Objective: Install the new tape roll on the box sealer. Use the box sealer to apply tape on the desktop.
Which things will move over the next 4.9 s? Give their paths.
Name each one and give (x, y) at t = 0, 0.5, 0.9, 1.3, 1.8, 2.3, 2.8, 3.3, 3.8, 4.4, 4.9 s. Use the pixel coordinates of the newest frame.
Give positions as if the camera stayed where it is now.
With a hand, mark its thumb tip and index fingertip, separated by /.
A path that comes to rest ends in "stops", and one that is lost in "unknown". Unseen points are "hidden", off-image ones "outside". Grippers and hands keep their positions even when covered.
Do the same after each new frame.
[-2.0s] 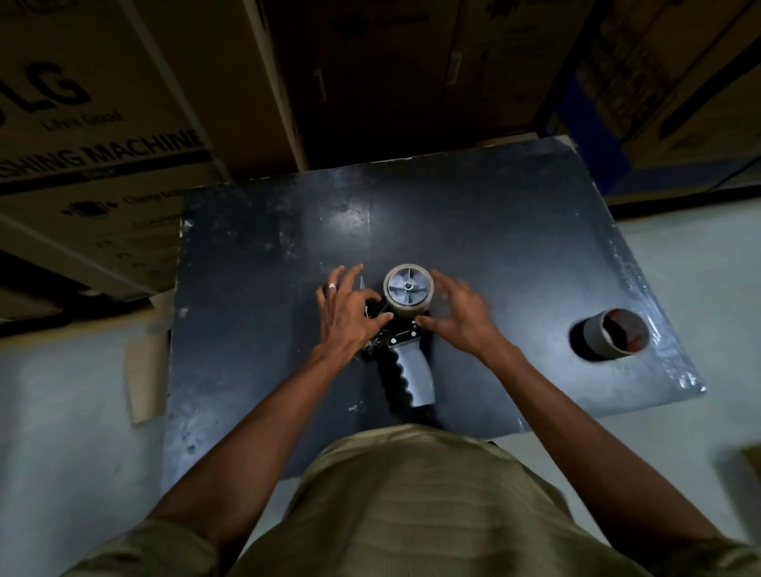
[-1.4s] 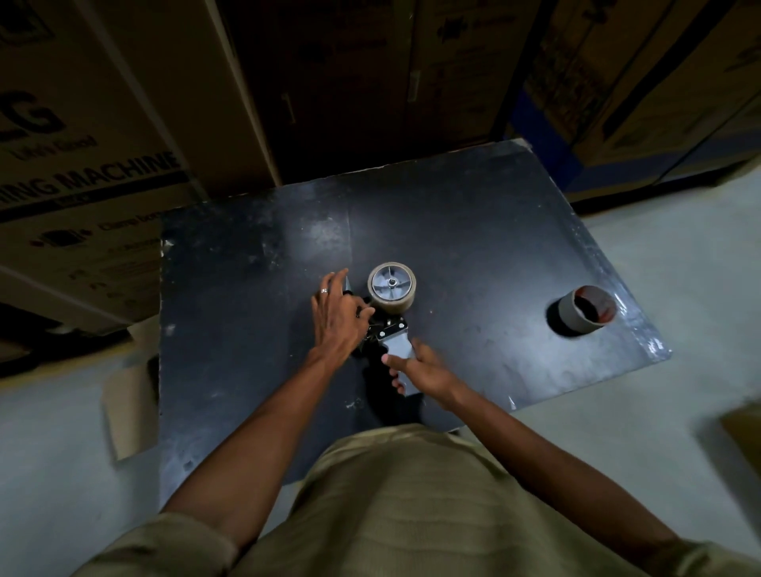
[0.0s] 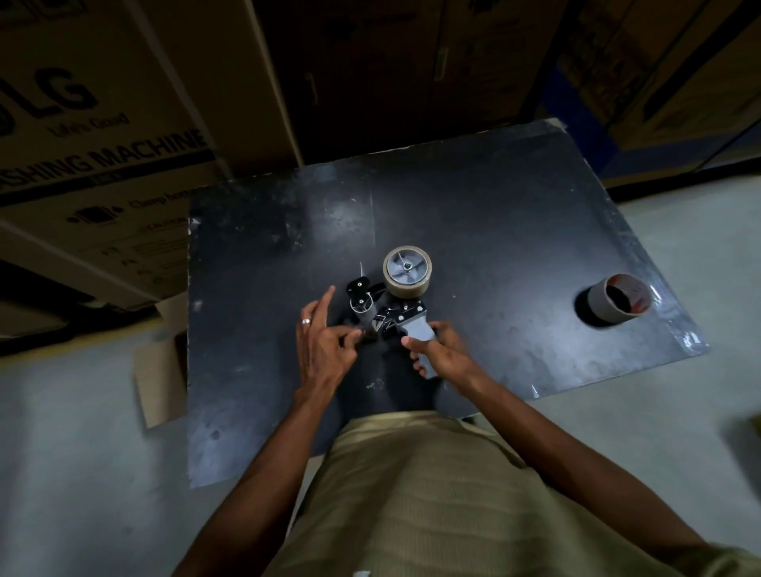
handheld tape dispenser with brown tape roll: (398, 307) (398, 307) (398, 301) (398, 301) (394, 294) (394, 293) (401, 303) (402, 301) (436, 269) (414, 265) (414, 263)
left hand: (355, 338)/(354, 337) (336, 318)/(339, 318) (342, 303)/(339, 276) (342, 300)/(355, 275) (345, 296)/(354, 281) (342, 298)/(354, 280) (338, 303)/(354, 283) (326, 290)/(361, 264) (332, 332)/(331, 298) (334, 347)/(333, 318) (336, 350)/(333, 320)
right hand: (401, 342)/(420, 333) (403, 343)/(412, 339) (406, 342)/(412, 337) (400, 341)/(433, 300) (387, 324)/(390, 315) (382, 317)/(387, 312) (401, 341)/(415, 336) (402, 332)/(404, 334) (425, 308)/(425, 311) (415, 312)/(426, 317) (413, 311)/(422, 320)

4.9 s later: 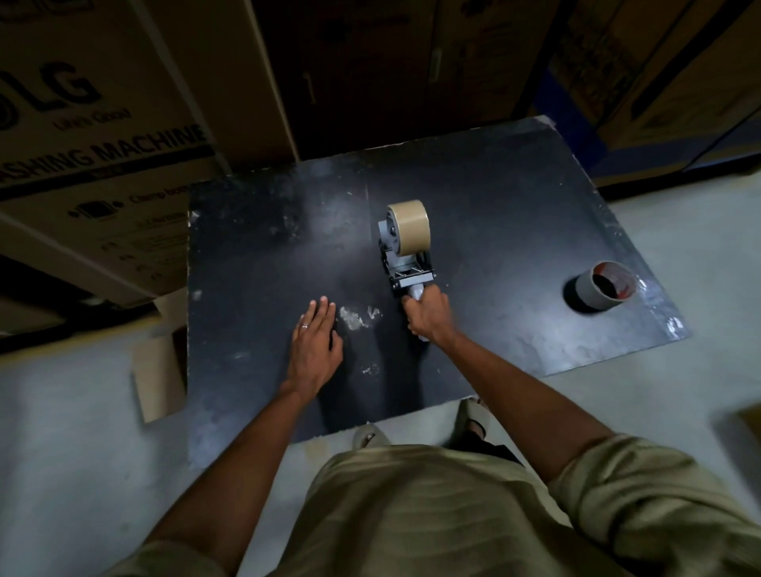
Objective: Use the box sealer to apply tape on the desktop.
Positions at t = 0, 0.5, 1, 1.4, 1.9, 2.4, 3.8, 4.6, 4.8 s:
handheld tape dispenser with brown tape roll: (408, 253) (407, 251) (410, 260) (413, 267) (416, 275) (419, 287) (427, 308) (432, 324) (434, 329)
left hand: (332, 336)/(329, 308) (334, 342)/(331, 311) (337, 342)/(331, 310) (337, 341)/(330, 310) (353, 345)/(346, 311) (368, 342)/(364, 310) (369, 352)/(366, 315) (370, 358)/(370, 321) (373, 360)/(372, 324)
right hand: (407, 299)/(416, 309) (403, 295)/(414, 303) (405, 306)/(417, 319) (407, 313)/(419, 326) (406, 321)/(424, 331) (416, 338)/(432, 339) (418, 358)/(433, 368) (428, 378)/(443, 382) (430, 383)/(444, 389)

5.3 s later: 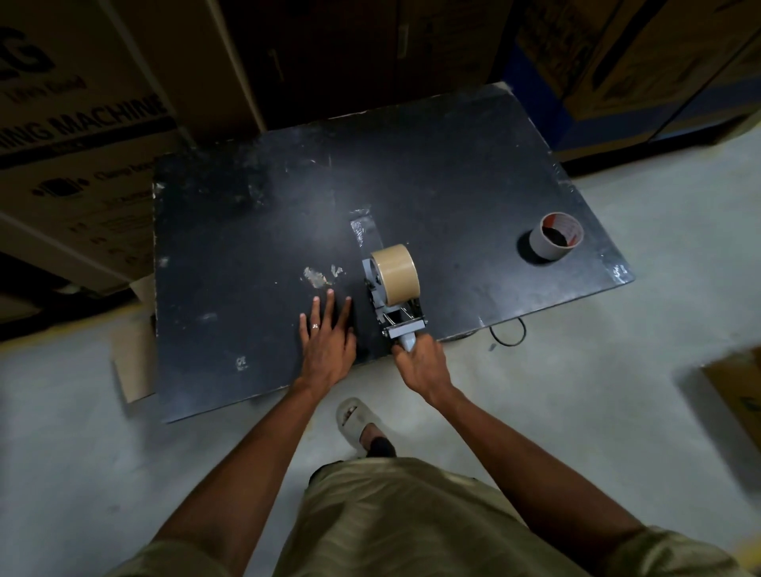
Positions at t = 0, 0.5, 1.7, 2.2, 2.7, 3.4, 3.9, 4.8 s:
handheld tape dispenser with brown tape roll: (397, 299) (405, 321) (415, 344) (419, 358) (424, 369) (423, 376) (422, 372) (422, 378)
left hand: (350, 331)/(345, 297) (356, 346)/(350, 312) (366, 356)/(357, 320) stops
right hand: (391, 347)/(405, 356) (403, 373)/(409, 378) (414, 401)/(424, 408) (422, 419)/(428, 420) (429, 433)/(434, 441) (428, 439)/(436, 443) (427, 433)/(435, 436) (427, 439)/(439, 441)

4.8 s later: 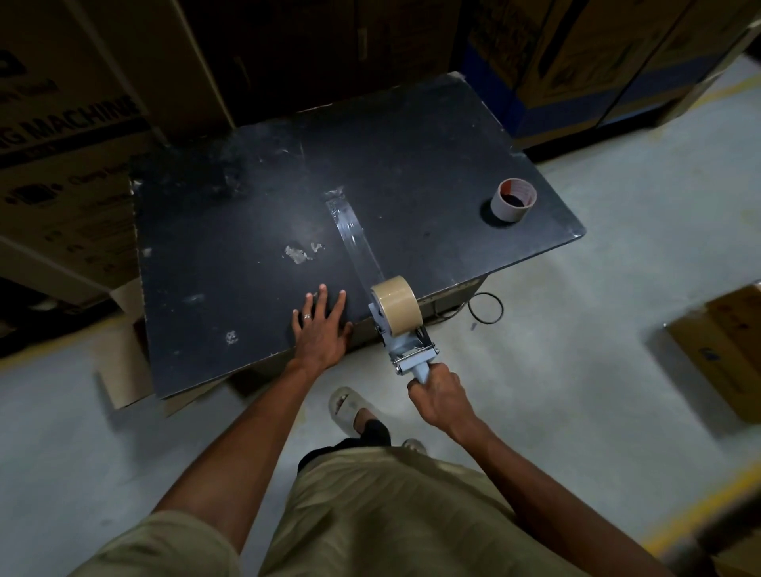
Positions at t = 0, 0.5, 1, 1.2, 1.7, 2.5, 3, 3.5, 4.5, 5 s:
handheld tape dispenser with brown tape roll: (402, 331) (398, 333) (416, 353) (423, 359) (433, 340) (414, 278) (411, 254) (408, 245) (407, 236) (389, 222)
left hand: (350, 323)/(339, 289) (350, 325)/(339, 290) (350, 322)/(339, 289) (351, 322)/(340, 289) (352, 322)/(337, 290) (363, 290)/(347, 270) (361, 271)/(344, 250) (352, 261)/(348, 252) (363, 264)/(368, 241) (339, 231)/(339, 214)
right hand: (412, 384)/(422, 385) (409, 383)/(418, 384) (425, 402)/(427, 410) (432, 407)/(431, 415) (447, 388)/(449, 393) (412, 311)/(406, 320) (407, 280)/(402, 290) (403, 267)/(398, 278) (392, 259)/(386, 265) (377, 236)/(368, 244)

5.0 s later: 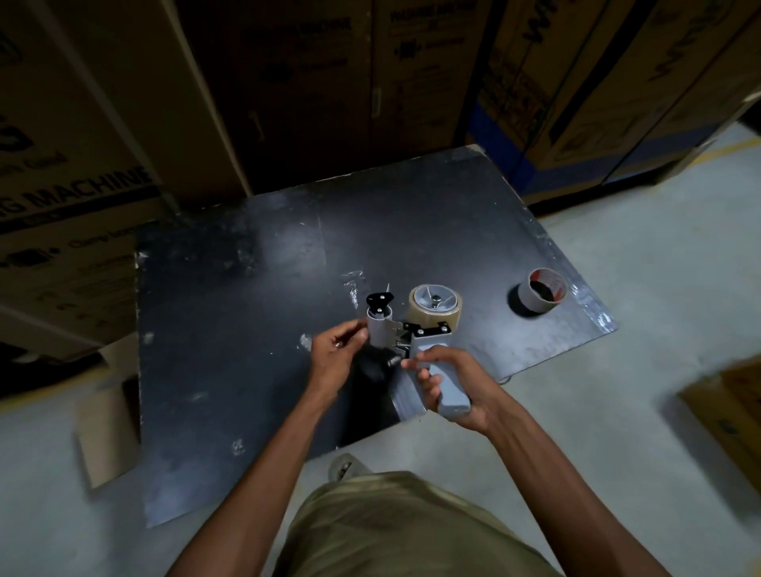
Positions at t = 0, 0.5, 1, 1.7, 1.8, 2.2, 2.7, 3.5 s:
handheld tape dispenser with brown tape roll: (423, 335) (404, 328) (397, 321) (404, 274) (406, 268) (407, 255) (406, 232) (394, 211)
left hand: (365, 336)/(365, 317) (344, 329)/(343, 320) (334, 315)/(337, 304) (335, 268)/(337, 256) (330, 259)/(332, 250) (339, 242)/(339, 231) (314, 245)/(320, 241) (325, 247)/(333, 244)
right hand: (414, 359)/(403, 366) (402, 346)/(390, 356) (397, 340)/(387, 349) (411, 291)/(405, 300) (413, 286)/(406, 297) (427, 271)/(408, 285) (413, 251)/(405, 261) (393, 235)/(388, 235)

